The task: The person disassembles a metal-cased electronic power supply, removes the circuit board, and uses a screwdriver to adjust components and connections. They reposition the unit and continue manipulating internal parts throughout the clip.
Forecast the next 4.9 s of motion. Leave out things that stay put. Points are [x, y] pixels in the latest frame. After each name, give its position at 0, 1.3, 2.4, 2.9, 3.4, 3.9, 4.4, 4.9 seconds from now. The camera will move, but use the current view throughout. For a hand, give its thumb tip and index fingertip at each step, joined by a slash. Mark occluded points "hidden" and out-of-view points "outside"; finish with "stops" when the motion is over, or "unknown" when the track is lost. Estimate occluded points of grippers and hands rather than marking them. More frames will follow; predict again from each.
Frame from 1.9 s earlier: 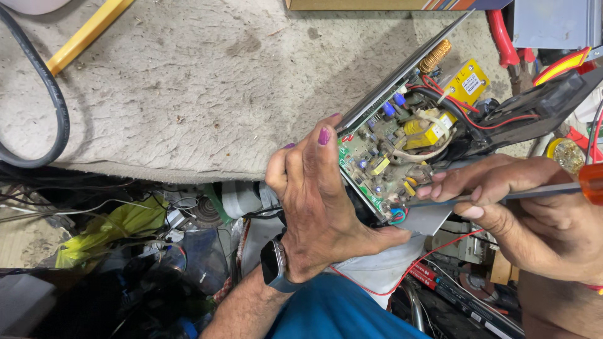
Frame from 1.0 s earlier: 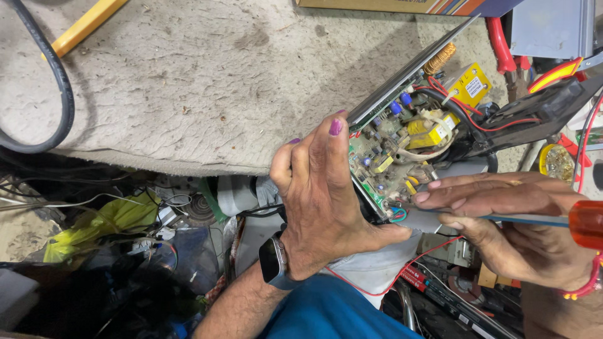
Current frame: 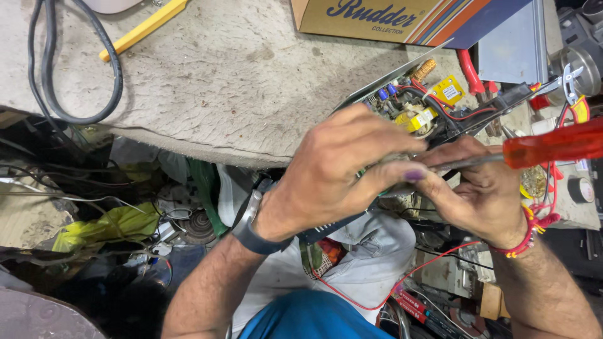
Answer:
open metal-cased power supply: [410, 127] [410, 127] [399, 134] [405, 133] [407, 135] [406, 128] [403, 133] [403, 132]
red-handled screwdriver: [507, 155] [510, 154] [510, 170] [534, 175] [528, 168] [504, 152] [506, 158] [497, 156]
left hand: [422, 183]/[418, 145] [463, 175]/[469, 147] [359, 166]/[385, 80] [360, 165]/[387, 81] [362, 165]/[392, 79] [358, 166]/[387, 48] [358, 174]/[382, 72] [364, 173]/[375, 74]
right hand: [420, 178]/[427, 165] [563, 153]/[571, 127] [553, 177]/[557, 140] [557, 156]/[559, 134] [543, 179]/[546, 131] [543, 164]/[552, 110] [539, 170]/[532, 127] [556, 148]/[547, 122]

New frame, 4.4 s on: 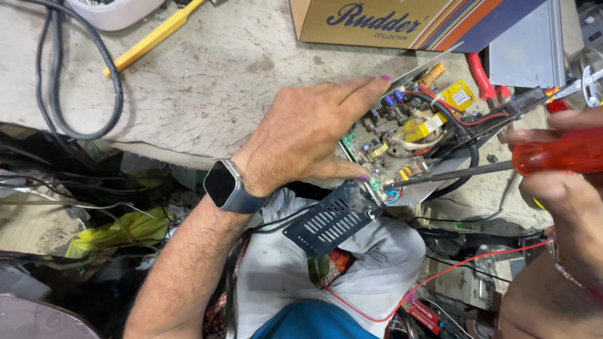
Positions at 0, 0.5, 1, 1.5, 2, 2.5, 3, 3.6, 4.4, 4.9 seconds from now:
open metal-cased power supply: [410, 137] [410, 135] [410, 133] [408, 128] [412, 123] stops
red-handled screwdriver: [515, 163] [508, 160] [515, 160] [466, 147] [528, 153] [505, 163] [567, 156] [578, 200] [424, 256] outside
black vented end panel: [330, 219] [330, 219] [330, 219] [330, 219] [339, 213] [402, 275] [356, 250] [344, 239] [331, 227] [372, 216]
black end panel with fan: [504, 115] [504, 115] [504, 115] [504, 115] [504, 115] [504, 115] [504, 115] [504, 115] [504, 115] [514, 78]
thick black power cord: [474, 158] [474, 158] [474, 158] [474, 158] [474, 158] [474, 158] [474, 158] [474, 158] [424, 193] [522, 212]
left hand: [363, 178]/[386, 77] [369, 177]/[378, 78] [365, 173]/[378, 75] [387, 176]/[396, 133] [338, 223]/[318, 193] [400, 305]/[387, 227] [370, 261]/[346, 212] [383, 231]/[379, 215] [325, 258]/[329, 253] [326, 258]/[327, 264]
right hand: [549, 176]/[544, 132] [570, 152]/[561, 126] [561, 165]/[565, 116] [445, 177]/[471, 133] [445, 176]/[455, 150] [432, 167]/[442, 160] [470, 167]/[473, 164] [482, 209]/[476, 204] [392, 257]/[394, 228] outside/[580, 173]

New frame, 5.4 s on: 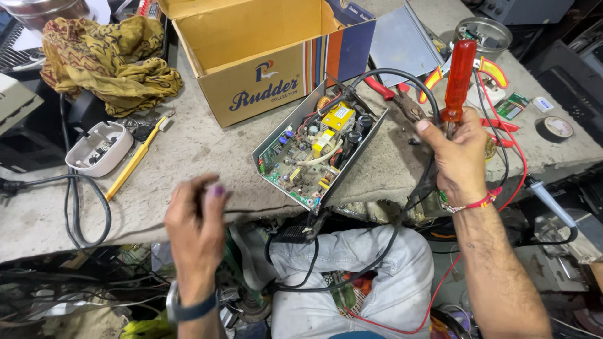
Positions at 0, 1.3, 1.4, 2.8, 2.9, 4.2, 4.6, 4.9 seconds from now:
open metal-cased power supply: [318, 147] [318, 147] [318, 147] [344, 170] [345, 171] [349, 154] [347, 135] [343, 133]
red-handled screwdriver: [452, 115] [466, 294] [479, 277] [523, 310] [510, 294] [462, 219] [467, 198] [475, 190]
black vented end panel: [301, 229] [301, 229] [301, 229] [388, 240] [387, 243] [392, 232] [392, 219] [393, 226]
black end panel with fan: [349, 96] [326, 113] [326, 113] [328, 111] [330, 113] [334, 98] [335, 84] [332, 89]
thick black power cord: [433, 160] [418, 158] [418, 158] [418, 158] [418, 158] [423, 151] [425, 145] [421, 140]
left hand: [219, 192]/[220, 183] [350, 291]/[342, 285] [332, 270]/[324, 267] [377, 230]/[380, 235] [378, 233]/[378, 238] [376, 207]/[396, 210] [372, 176]/[403, 187] [367, 170]/[400, 183]
right hand: [423, 123]/[436, 112] [444, 279]/[435, 275] [431, 265]/[435, 256] [519, 299]/[469, 276] [506, 266]/[470, 253] [432, 202]/[406, 198] [430, 188]/[411, 177] [437, 182]/[417, 167]

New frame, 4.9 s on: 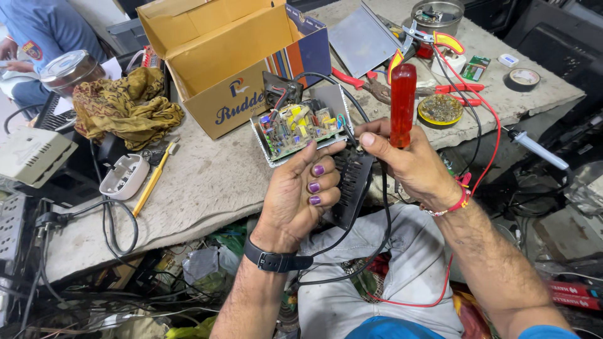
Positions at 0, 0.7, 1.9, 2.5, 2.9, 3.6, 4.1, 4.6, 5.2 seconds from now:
open metal-cased power supply: [300, 122] [299, 133] [327, 189] [324, 186] [324, 185] [322, 181] [314, 179] [309, 178] [304, 167]
red-handled screwdriver: [400, 139] [403, 138] [418, 240] [395, 255] [405, 244] [402, 241] [396, 234] [395, 221] [388, 204]
black vented end panel: [351, 186] [362, 195] [369, 241] [363, 233] [361, 225] [337, 228] [325, 243] [323, 243] [318, 235]
black end panel with fan: [282, 89] [285, 99] [305, 142] [305, 141] [308, 142] [304, 138] [301, 135] [292, 130] [289, 121]
thick black power cord: [364, 113] [361, 119] [425, 152] [420, 149] [420, 147] [415, 144] [386, 135] [376, 133] [366, 121]
left hand: [309, 142]/[340, 147] [318, 163]/[339, 167] [366, 230]/[369, 217] [368, 232]/[367, 217] [366, 229]/[366, 213] [305, 213]/[312, 202] [283, 191]/[308, 192] [263, 181]/[293, 175] [246, 170]/[271, 203]
right hand: [366, 139]/[357, 133] [371, 154]/[359, 146] [381, 237]/[386, 232] [368, 230]/[385, 217] [377, 216]/[382, 205] [370, 217]/[375, 207] [354, 213]/[363, 201] [350, 207]/[363, 193] [347, 194]/[357, 182]

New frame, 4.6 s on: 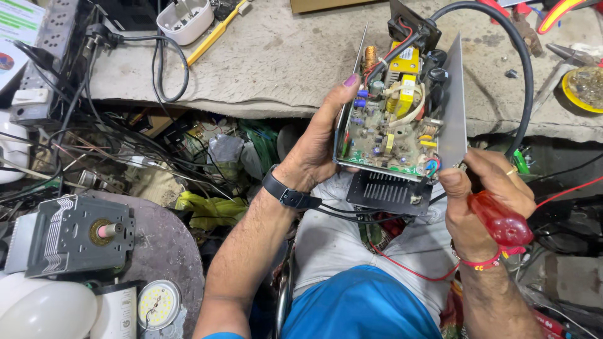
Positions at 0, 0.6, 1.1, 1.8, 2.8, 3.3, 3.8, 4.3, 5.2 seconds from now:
open metal-cased power supply: [403, 105] [401, 91] [408, 83] [413, 78] [414, 90] [402, 113] [398, 117] [354, 220] [372, 251]
red-handled screwdriver: [486, 207] [491, 184] [502, 173] [514, 170] outside outside [533, 27] hidden hidden
black vented end panel: [388, 192] [385, 177] [391, 170] [394, 167] [395, 185] [386, 201] [379, 202] [347, 235] [312, 271]
black end panel with fan: [413, 26] [411, 14] [409, 14] [414, 8] [424, 2] [419, 29] [432, 35] [431, 201] [420, 282]
thick black power cord: [528, 83] [523, 66] [517, 59] [520, 56] [540, 94] [542, 102] [544, 109] [494, 265] [465, 247]
left hand: [351, 82]/[387, 92] [337, 57]/[335, 114] [327, 46]/[322, 72] [304, 53]/[304, 42] [399, 164]/[349, 72] [372, 180]/[338, 119] [368, 184]/[346, 131] [290, 233]/[306, 186] [323, 241]/[339, 205]
right hand: [441, 166]/[463, 155] [447, 148]/[466, 139] [466, 133]/[475, 128] [478, 123]/[485, 122] outside outside [537, 2]/outside [478, 219]/[431, 169] [418, 268]/[417, 258]

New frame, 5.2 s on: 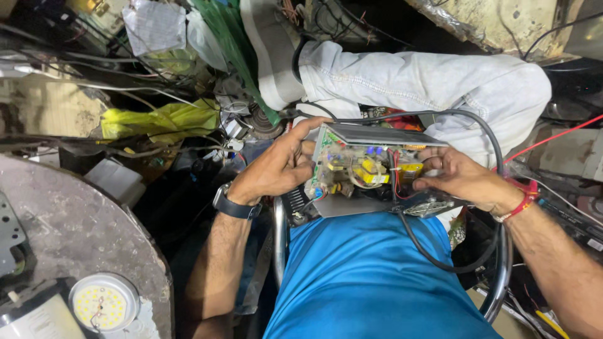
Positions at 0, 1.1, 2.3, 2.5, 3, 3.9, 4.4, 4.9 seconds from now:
open metal-cased power supply: [372, 171] [374, 169] [365, 158] [364, 157] [402, 172] [407, 193] [404, 191] [394, 186]
black vented end panel: [300, 202] [301, 201] [268, 184] [263, 179] [319, 196] [363, 194] [348, 194] [342, 191]
black end panel with fan: [432, 204] [426, 199] [431, 188] [429, 189] [460, 222] [476, 236] [464, 232] [455, 226]
thick black power cord: [497, 160] [476, 136] [497, 137] [493, 136] [479, 137] [519, 160] stops
left hand: [310, 171]/[329, 119] [296, 176]/[310, 129] [263, 188]/[246, 174] [246, 173]/[235, 164] [321, 181]/[334, 171] [355, 187]/[386, 157] [338, 180]/[373, 156] [331, 126]/[381, 150]
right hand: [424, 180]/[424, 168] [415, 154]/[410, 139] [411, 174]/[401, 141] [412, 172]/[402, 137] [453, 191]/[451, 139] [432, 211]/[456, 142] [439, 209]/[448, 173] [437, 199]/[427, 169]

